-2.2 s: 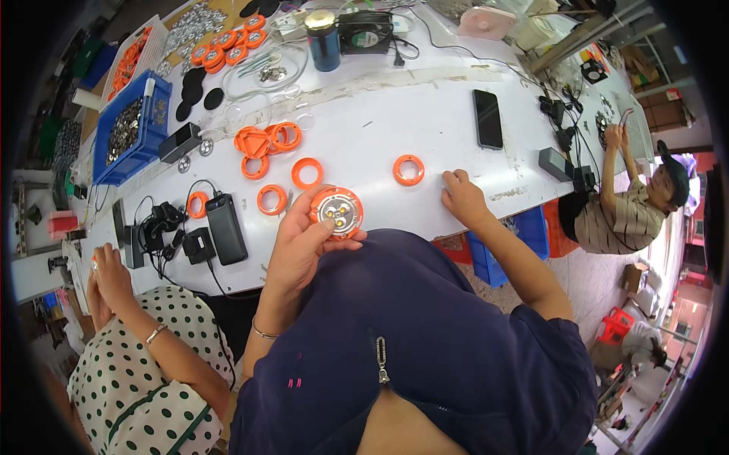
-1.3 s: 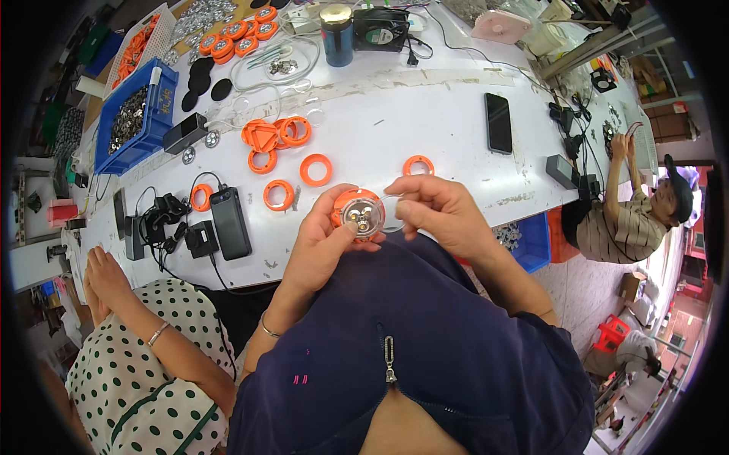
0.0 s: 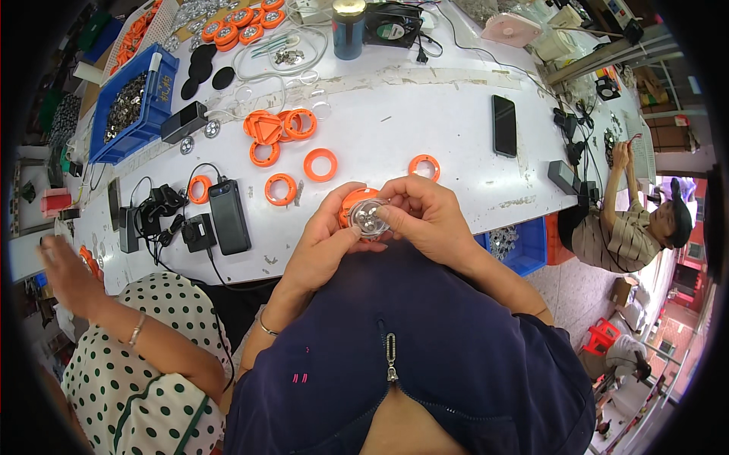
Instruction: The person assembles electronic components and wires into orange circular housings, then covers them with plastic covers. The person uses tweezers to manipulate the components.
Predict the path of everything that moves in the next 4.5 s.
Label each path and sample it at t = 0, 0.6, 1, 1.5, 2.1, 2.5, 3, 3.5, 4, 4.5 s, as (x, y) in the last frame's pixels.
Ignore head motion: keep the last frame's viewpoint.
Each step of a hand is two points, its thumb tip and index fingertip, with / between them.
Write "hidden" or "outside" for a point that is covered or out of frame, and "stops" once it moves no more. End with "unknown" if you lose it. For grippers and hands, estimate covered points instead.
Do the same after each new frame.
orange circular housing with silver LED reflector: (366, 214) (366, 214) (366, 214) (364, 213) (363, 216) (360, 216) (352, 210) (352, 207) (353, 203) (354, 199)
clear round plastic cover: (370, 217) (371, 217) (369, 217) (367, 215) (364, 216) (362, 216) (353, 210) (352, 207) (353, 203) (353, 199)
left hand: (360, 225)/(364, 187) (356, 226)/(363, 185) (363, 223)/(364, 187) (358, 220)/(363, 186) (356, 218)/(365, 191) (359, 213)/(365, 189) (349, 209)/(360, 187) (343, 203)/(355, 179) (347, 201)/(358, 176) (347, 195)/(359, 175)
right hand: (382, 213)/(381, 205) (378, 215)/(382, 202) (376, 214)/(379, 201) (375, 209)/(378, 192) (371, 207)/(374, 198) (371, 208)/(372, 198) (367, 212)/(360, 187) (373, 230)/(356, 187) (370, 224)/(360, 180) (373, 221)/(361, 181)

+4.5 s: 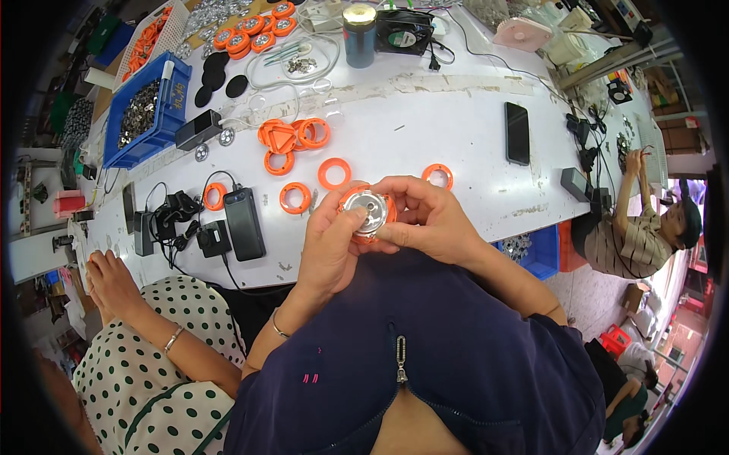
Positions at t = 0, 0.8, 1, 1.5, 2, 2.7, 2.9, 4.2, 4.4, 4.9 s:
orange circular housing with silver LED reflector: (367, 212) (366, 212) (366, 212) (367, 212) (370, 209) (373, 212) (371, 215) (371, 220) (373, 219) (381, 219)
clear round plastic cover: (366, 212) (364, 212) (365, 211) (366, 211) (369, 211) (371, 215) (369, 221) (371, 227) (374, 223) (382, 224)
left hand: (360, 208)/(372, 188) (357, 209)/(363, 186) (359, 207)/(366, 185) (361, 212)/(363, 184) (364, 211)/(362, 180) (367, 223)/(363, 180) (364, 233)/(359, 181) (366, 237)/(359, 185) (370, 231)/(361, 186) (377, 232)/(374, 190)
right hand: (385, 233)/(373, 194) (377, 231)/(369, 193) (381, 221)/(370, 187) (379, 220)/(371, 188) (377, 213)/(371, 189) (378, 218)/(375, 188) (376, 230)/(377, 190) (393, 213)/(376, 192) (396, 209)/(382, 190) (388, 216)/(378, 198)

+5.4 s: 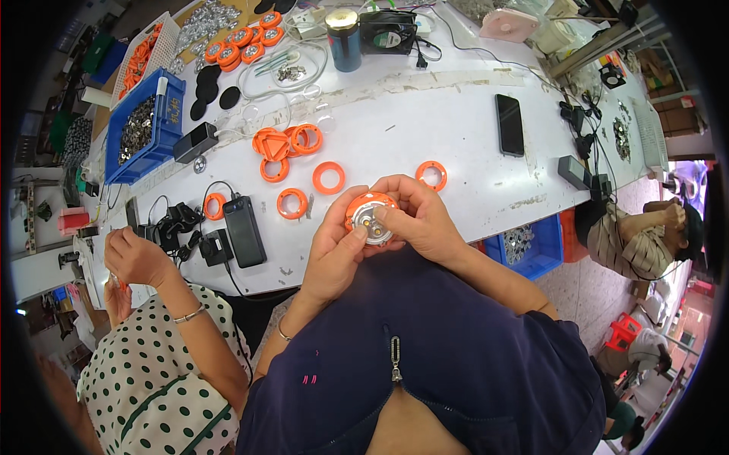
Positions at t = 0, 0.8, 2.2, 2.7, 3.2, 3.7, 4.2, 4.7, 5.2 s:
orange circular housing with silver LED reflector: (371, 218) (368, 218) (356, 214) (358, 210) (347, 211) (331, 206) stops
clear round plastic cover: (372, 222) (368, 220) (359, 217) (359, 211) (347, 209) (331, 205) (328, 203) (336, 203) (336, 206)
orange plastic ring: (431, 176) (431, 176) (431, 176) (431, 176) (431, 176) (431, 178) (362, 193) (325, 207) (326, 210)
left hand: (364, 224)/(367, 189) (361, 225)/(361, 191) (352, 219)/(352, 192) (352, 205)/(363, 174) (341, 206)/(354, 177) (323, 200)/(324, 182) (308, 192)/(324, 175) (281, 185)/(328, 161) (280, 187)/(329, 164)
right hand: (379, 212)/(373, 194) (374, 213)/(365, 194) (360, 211)/(359, 201) (361, 204)/(360, 198) (371, 195)/(375, 169) (428, 194)/(426, 162) (371, 214)/(357, 163) (344, 225)/(308, 188) (343, 228)/(309, 193)

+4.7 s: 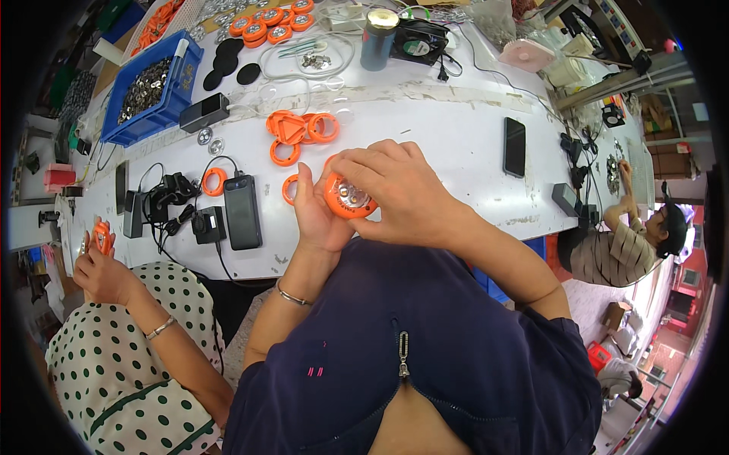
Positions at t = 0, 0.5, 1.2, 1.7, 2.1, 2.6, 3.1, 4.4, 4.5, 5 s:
orange circular housing with silver LED reflector: (349, 193) (349, 196) (348, 199) (347, 210) (346, 210) (351, 196) (379, 109) (341, 115) (331, 117) (322, 135)
clear round plastic cover: (352, 193) (351, 196) (350, 200) (347, 212) (347, 211) (352, 197) (384, 97) (342, 106) (330, 109) (333, 116)
orange plastic ring: (352, 192) (350, 196) (350, 199) (349, 209) (348, 208) (350, 194) (381, 103) (344, 112) (334, 114) (334, 132)
left hand: (298, 167)/(351, 150) (297, 169)/(352, 154) (296, 169)/(356, 152) (318, 177)/(357, 169) (322, 177)/(357, 170) (315, 157)/(365, 153) (304, 67)/(402, 65) (308, 90)/(343, 83) (300, 83)/(334, 78) (303, 94)/(345, 93)
right hand: (364, 214)/(338, 170) (361, 217)/(336, 176) (361, 219)/(338, 181) (359, 233)/(340, 190) (357, 234)/(340, 190) (363, 219)/(347, 177) (387, 135)/(363, 84) (336, 148)/(336, 93) (331, 149)/(328, 95) (351, 152)/(341, 106)

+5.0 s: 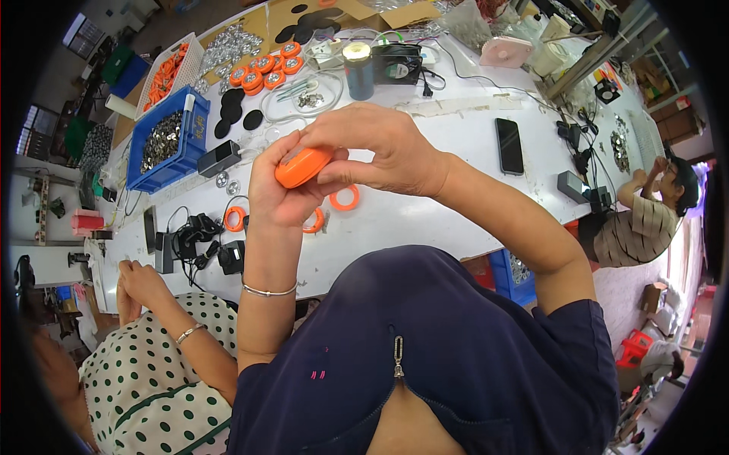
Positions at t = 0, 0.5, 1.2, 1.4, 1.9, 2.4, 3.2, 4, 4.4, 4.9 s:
orange circular housing with silver LED reflector: (304, 167) (319, 170) (305, 168) (305, 179) (309, 178) (306, 175) (299, 170) (299, 151) (303, 153) (299, 169)
clear round plastic cover: (314, 150) (312, 158) (298, 156) (298, 165) (304, 164) (300, 162) hidden (293, 134) (293, 142) (294, 152)
orange plastic ring: (302, 164) (317, 166) (303, 164) (303, 175) (307, 174) (305, 171) (299, 167) (297, 147) (301, 150) (299, 165)
left hand: (287, 136)/(321, 130) (302, 137)/(335, 130) (290, 135)/(331, 129) (290, 132)/(339, 132) (295, 132)/(346, 135) (293, 126)/(342, 126) (280, 126)/(315, 121) (266, 124)/(313, 118) (274, 131)/(318, 116) (282, 133)/(308, 133)
right hand: (327, 178)/(309, 142) (339, 186)/(334, 164) (338, 169)/(324, 141) (335, 183)/(323, 157) (337, 190)/(330, 159) (339, 176)/(337, 154) (321, 184)/(318, 164) (325, 160)/(317, 139) (329, 160)/(320, 132) (322, 182)/(321, 159)

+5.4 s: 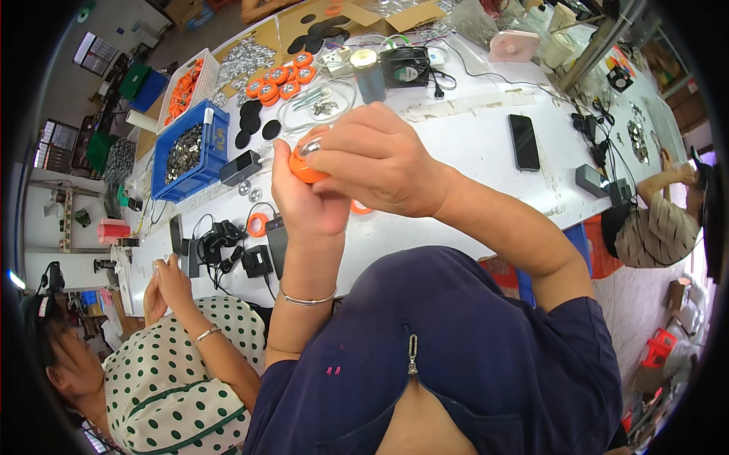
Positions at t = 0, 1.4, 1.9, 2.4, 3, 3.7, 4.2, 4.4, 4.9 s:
orange circular housing with silver LED reflector: (311, 159) (361, 133) (338, 171) (358, 190) (358, 187) (332, 202) (310, 264) (312, 285) (334, 272)
clear round plastic cover: (311, 147) (357, 121) (337, 170) (358, 191) (357, 189) hidden hidden hidden hidden
orange plastic ring: (311, 155) (360, 129) (338, 171) (358, 190) (358, 187) (333, 207) (311, 266) (313, 287) (335, 274)
left hand: (278, 140)/(318, 126) (319, 143)/(357, 127) (312, 163)/(344, 141) (330, 175)/(366, 165) (327, 172)/(367, 163) (296, 187)/(330, 178) (290, 258)/(304, 245) (293, 280)/(306, 267) (312, 267)/(326, 256)
right hand: (327, 187)/(315, 168) (379, 135)/(370, 113) (374, 169)/(356, 155) (352, 190)/(349, 174) (354, 184)/(352, 173) (364, 216)/(353, 208) (403, 201)/(402, 195) (368, 204)/(365, 198) (337, 198)/(335, 193)

